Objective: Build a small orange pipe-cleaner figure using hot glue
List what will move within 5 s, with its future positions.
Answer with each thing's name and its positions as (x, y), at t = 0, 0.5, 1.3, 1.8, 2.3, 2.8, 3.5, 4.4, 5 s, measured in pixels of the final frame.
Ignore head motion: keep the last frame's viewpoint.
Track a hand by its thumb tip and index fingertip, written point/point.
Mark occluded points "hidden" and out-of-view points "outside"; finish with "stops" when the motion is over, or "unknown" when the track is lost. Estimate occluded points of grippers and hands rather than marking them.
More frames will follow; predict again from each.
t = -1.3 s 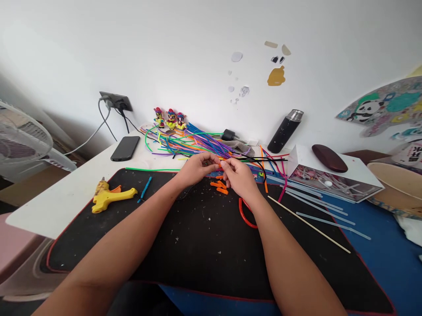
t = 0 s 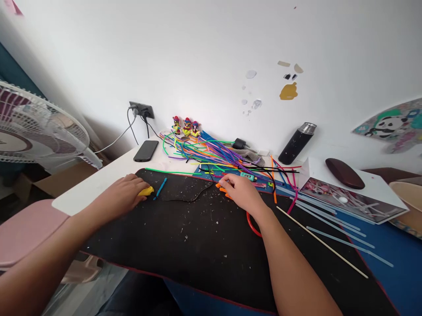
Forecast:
yellow hot glue gun: (142, 191) (140, 174) (225, 162) (237, 161) (241, 160) (232, 156) (250, 158) (259, 155) (257, 156)
left hand: (147, 195)/(151, 194) (139, 180)/(148, 179) (221, 190)/(234, 191) (228, 189)/(244, 190) (239, 186)/(234, 192) (241, 176)/(232, 183) (220, 166)/(214, 176) (230, 185)/(225, 185) (232, 199)/(229, 200)
right hand: (220, 181)/(220, 187) (219, 185)/(218, 191) (231, 165)/(220, 177) (240, 161)/(233, 172) (245, 157)/(235, 170) (237, 160)/(230, 164) (238, 158)/(229, 166) (254, 154)/(237, 161) (251, 154)/(237, 161)

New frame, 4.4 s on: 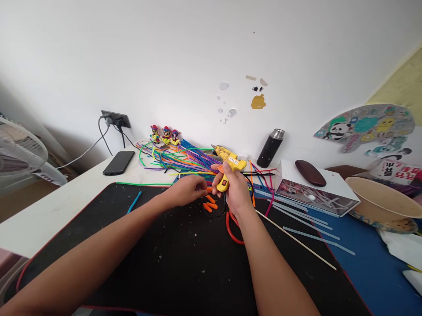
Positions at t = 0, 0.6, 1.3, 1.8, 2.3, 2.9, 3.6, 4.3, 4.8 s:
yellow hot glue gun: (229, 162) (227, 163) (227, 163) (224, 166) (225, 167) (219, 168) stops
folded orange pipe-cleaner piece: hidden (213, 205) (205, 163) (204, 169) (209, 175) (203, 171) (204, 171) (206, 171) (206, 174)
left hand: (209, 192)/(204, 194) (211, 208)/(208, 208) (209, 167)/(205, 171) (206, 170)/(204, 177) (212, 178)/(213, 179) (207, 173)/(206, 174) (207, 173)/(205, 175) (207, 173)/(205, 175) (208, 175)/(205, 179)
right hand: (225, 160)/(212, 168) (223, 161)/(211, 169) (218, 164)/(212, 169) (213, 168)/(214, 174) (211, 170)/(213, 174) (208, 171)/(211, 182) (207, 172)/(210, 180) (211, 169)/(212, 175) (209, 171)/(211, 176)

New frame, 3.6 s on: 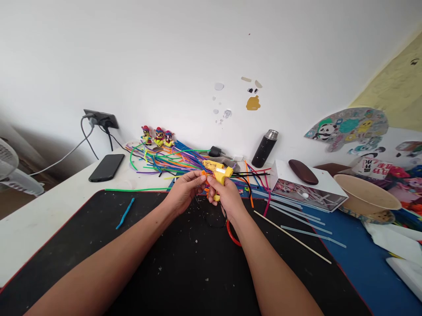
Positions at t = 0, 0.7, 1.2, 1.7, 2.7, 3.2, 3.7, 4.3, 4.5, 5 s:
folded orange pipe-cleaner piece: (204, 175) (205, 174) (206, 178) (207, 182) (208, 182) (208, 182) (191, 164) stops
left hand: (208, 177)/(205, 179) (207, 177)/(205, 178) (209, 179)/(204, 183) (213, 184)/(207, 182) (211, 184)/(209, 184) (211, 184)/(207, 187) (193, 167)/(190, 170) stops
right hand: (207, 176)/(210, 184) (211, 173)/(211, 178) (209, 174)/(211, 180) (209, 174)/(210, 179) (209, 174)/(212, 182) (208, 174)/(209, 181) (218, 169)/(209, 181) (210, 172)/(205, 189) stops

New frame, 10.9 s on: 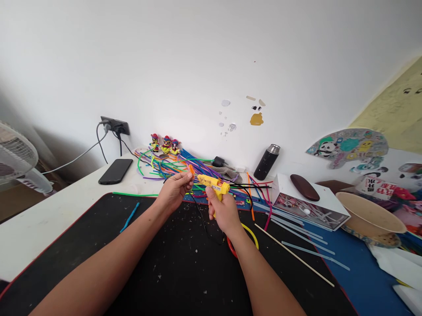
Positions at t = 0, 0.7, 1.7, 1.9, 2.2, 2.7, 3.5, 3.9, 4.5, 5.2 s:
yellow hot glue gun: (214, 185) (214, 185) (227, 181) (218, 187) (217, 191) (213, 197) (215, 193) (205, 197) (180, 232) (180, 232)
folded orange pipe-cleaner piece: (191, 170) (191, 170) (184, 167) (186, 168) (186, 169) (187, 169) (191, 171) (183, 165) (182, 164) (192, 170)
left hand: (194, 174)/(191, 177) (194, 174)/(191, 176) (188, 170)/(184, 173) (189, 171)/(185, 174) (189, 171)/(185, 174) (189, 172)/(186, 176) (193, 174)/(189, 179) (186, 167)/(182, 172) (187, 167)/(183, 170) (196, 173)/(190, 179)
right hand: (207, 186)/(210, 206) (207, 186)/(210, 206) (216, 184)/(218, 190) (215, 193)/(216, 195) (216, 199)/(218, 197) (213, 205)/(216, 202) (214, 200)/(214, 200) (201, 203)/(206, 203) (204, 204)/(202, 206) (213, 208)/(214, 209)

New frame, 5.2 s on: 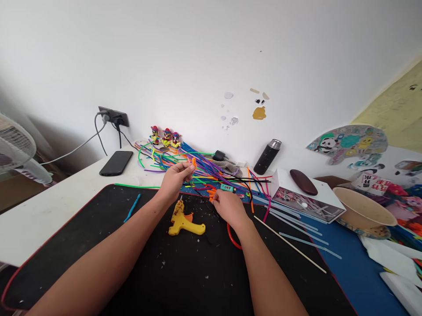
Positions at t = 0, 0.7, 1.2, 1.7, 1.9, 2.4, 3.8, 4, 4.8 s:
folded orange pipe-cleaner piece: (194, 163) (201, 170) (207, 175) (207, 175) (208, 176) (213, 180) stops
folded orange pipe-cleaner piece: (214, 197) (210, 187) (213, 183) (213, 185) (215, 183) stops
left hand: (198, 166)/(192, 172) (203, 173)/(199, 176) (207, 178)/(205, 179) (208, 179)/(206, 180) (209, 180)/(206, 182) (214, 183)/(210, 187) (215, 186)/(208, 190) (215, 185)/(208, 189) (213, 186)/(212, 188)
right hand: (214, 200)/(214, 201) (210, 186)/(212, 190) (213, 181)/(215, 185) (212, 181)/(213, 187) (215, 179)/(216, 184) (216, 178)/(215, 183) (212, 181)/(213, 185) stops

